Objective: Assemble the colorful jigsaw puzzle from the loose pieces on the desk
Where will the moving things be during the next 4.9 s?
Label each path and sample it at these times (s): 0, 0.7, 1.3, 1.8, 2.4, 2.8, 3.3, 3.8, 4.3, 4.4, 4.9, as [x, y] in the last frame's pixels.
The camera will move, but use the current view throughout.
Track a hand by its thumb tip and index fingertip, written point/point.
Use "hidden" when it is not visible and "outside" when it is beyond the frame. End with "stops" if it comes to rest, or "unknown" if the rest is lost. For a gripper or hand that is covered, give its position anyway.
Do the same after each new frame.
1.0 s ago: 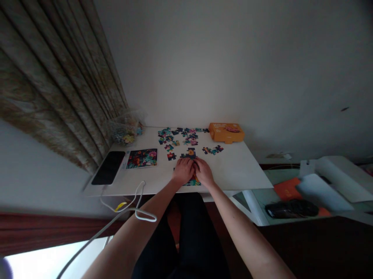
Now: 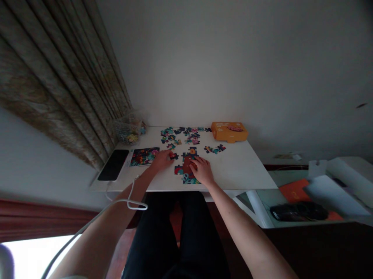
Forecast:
puzzle piece with red flower: [174, 156] [178, 161] hidden hidden hidden hidden hidden hidden [178, 164] [178, 164] hidden
dark purple puzzle piece: [221, 147] [221, 147] [221, 147] [221, 147] [220, 147] [199, 157] [197, 157] [195, 158] [178, 155] stops
left hand: [172, 160]/[174, 156] [176, 165]/[180, 164] [183, 177]/[186, 167] [184, 176]/[186, 167] [184, 176]/[187, 167] [183, 176]/[186, 167] [191, 166]/[196, 156] [191, 165]/[196, 161] [177, 157]/[180, 155] [178, 157]/[181, 155] [179, 160]/[182, 157]
right hand: [190, 165]/[189, 161] [191, 165]/[190, 161] [191, 164]/[189, 160] [219, 150]/[222, 145] [215, 147]/[218, 148] [196, 158]/[198, 155] [194, 159]/[196, 157] [195, 160]/[193, 157] [189, 161]/[189, 157] stops

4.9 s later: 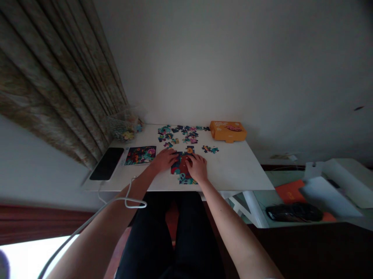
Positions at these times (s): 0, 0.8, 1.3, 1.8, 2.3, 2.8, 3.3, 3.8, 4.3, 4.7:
dark puzzle piece with orange patch: [206, 148] [206, 148] [206, 148] [206, 149] [201, 154] stops
left hand: [176, 159]/[179, 156] [184, 171]/[183, 160] [184, 171]/[183, 161] [184, 171]/[183, 161] [184, 171]/[183, 160] [184, 171]/[184, 161] [184, 171]/[184, 161] [183, 170]/[183, 160] [180, 165]/[180, 158] [167, 147]/[165, 141]
right hand: [187, 160]/[187, 156] [198, 156]/[198, 153] [206, 152]/[209, 145] [204, 149]/[204, 146] [198, 153]/[200, 152] [198, 154]/[198, 153] [204, 152]/[204, 150] [213, 152]/[215, 149] [191, 166]/[193, 158] [191, 166]/[193, 158]

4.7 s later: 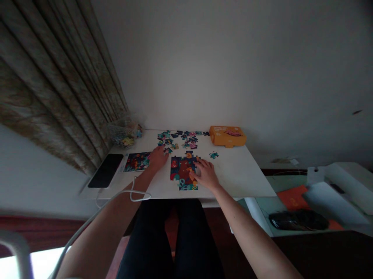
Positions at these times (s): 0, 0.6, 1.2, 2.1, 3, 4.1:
left hand: [167, 152]/[165, 146] [172, 147]/[174, 144] [161, 145]/[161, 141] [164, 148]/[163, 142] [173, 150]/[172, 145] [158, 140]/[156, 137]

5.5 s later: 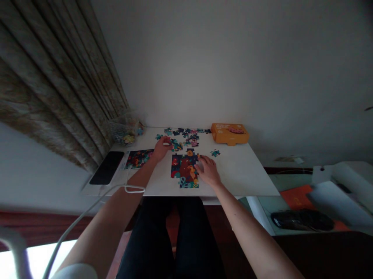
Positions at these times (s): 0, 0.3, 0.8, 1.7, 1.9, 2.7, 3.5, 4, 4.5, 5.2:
teal and pink puzzle piece: [167, 143] [191, 153] [198, 162] [202, 178] [203, 181] stops
left hand: [173, 147]/[171, 139] [190, 161]/[191, 149] [194, 165]/[198, 155] [192, 188]/[193, 173] [191, 187]/[193, 173] [192, 187]/[193, 173] [191, 188]/[193, 173] [191, 188]/[193, 173] [191, 188]/[193, 174] [179, 149]/[178, 146]
right hand: [196, 164]/[197, 159] [199, 164]/[198, 157] [203, 164]/[199, 160] [202, 178]/[202, 175] [202, 179]/[201, 177] [205, 187]/[197, 181] [212, 171]/[211, 169] [204, 164]/[204, 161] [209, 160]/[212, 155] [205, 157]/[208, 151]

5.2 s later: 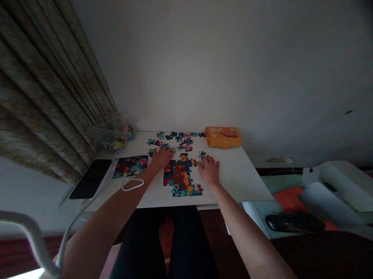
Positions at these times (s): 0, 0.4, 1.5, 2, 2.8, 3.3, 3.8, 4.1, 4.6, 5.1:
blue patterned puzzle piece: hidden hidden [185, 141] [186, 154] [203, 163] [204, 163] [195, 170] stops
left hand: [172, 154]/[172, 151] [184, 153]/[187, 149] [188, 146]/[189, 136] [187, 160]/[189, 151] [189, 182]/[190, 174] [186, 189]/[188, 178] stops
right hand: [199, 162]/[202, 156] [199, 162]/[203, 155] [199, 161]/[203, 155] [200, 161]/[202, 157] [203, 159]/[205, 162] [205, 163]/[207, 157] [195, 167]/[198, 169] [194, 169]/[197, 170] [193, 174]/[190, 169] [192, 174]/[191, 168]

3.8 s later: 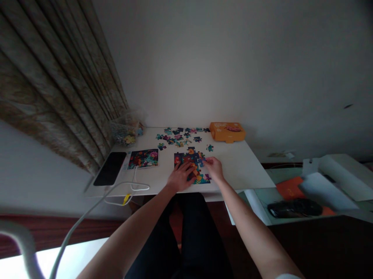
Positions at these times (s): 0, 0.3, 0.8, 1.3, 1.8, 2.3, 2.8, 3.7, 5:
left hand: [195, 177]/[196, 168] [194, 177]/[196, 169] [195, 177]/[196, 168] [194, 177]/[196, 169] [194, 177]/[196, 169] [193, 176]/[195, 168] [183, 146]/[180, 141] [184, 162]/[183, 155] [184, 166]/[187, 160]
right hand: [202, 158]/[205, 161] [202, 160]/[204, 161] [201, 165]/[198, 160] [200, 165]/[199, 159] [212, 161]/[213, 155] [209, 159]/[209, 153] [209, 159]/[210, 155] [209, 159]/[210, 155] [194, 142]/[194, 139]

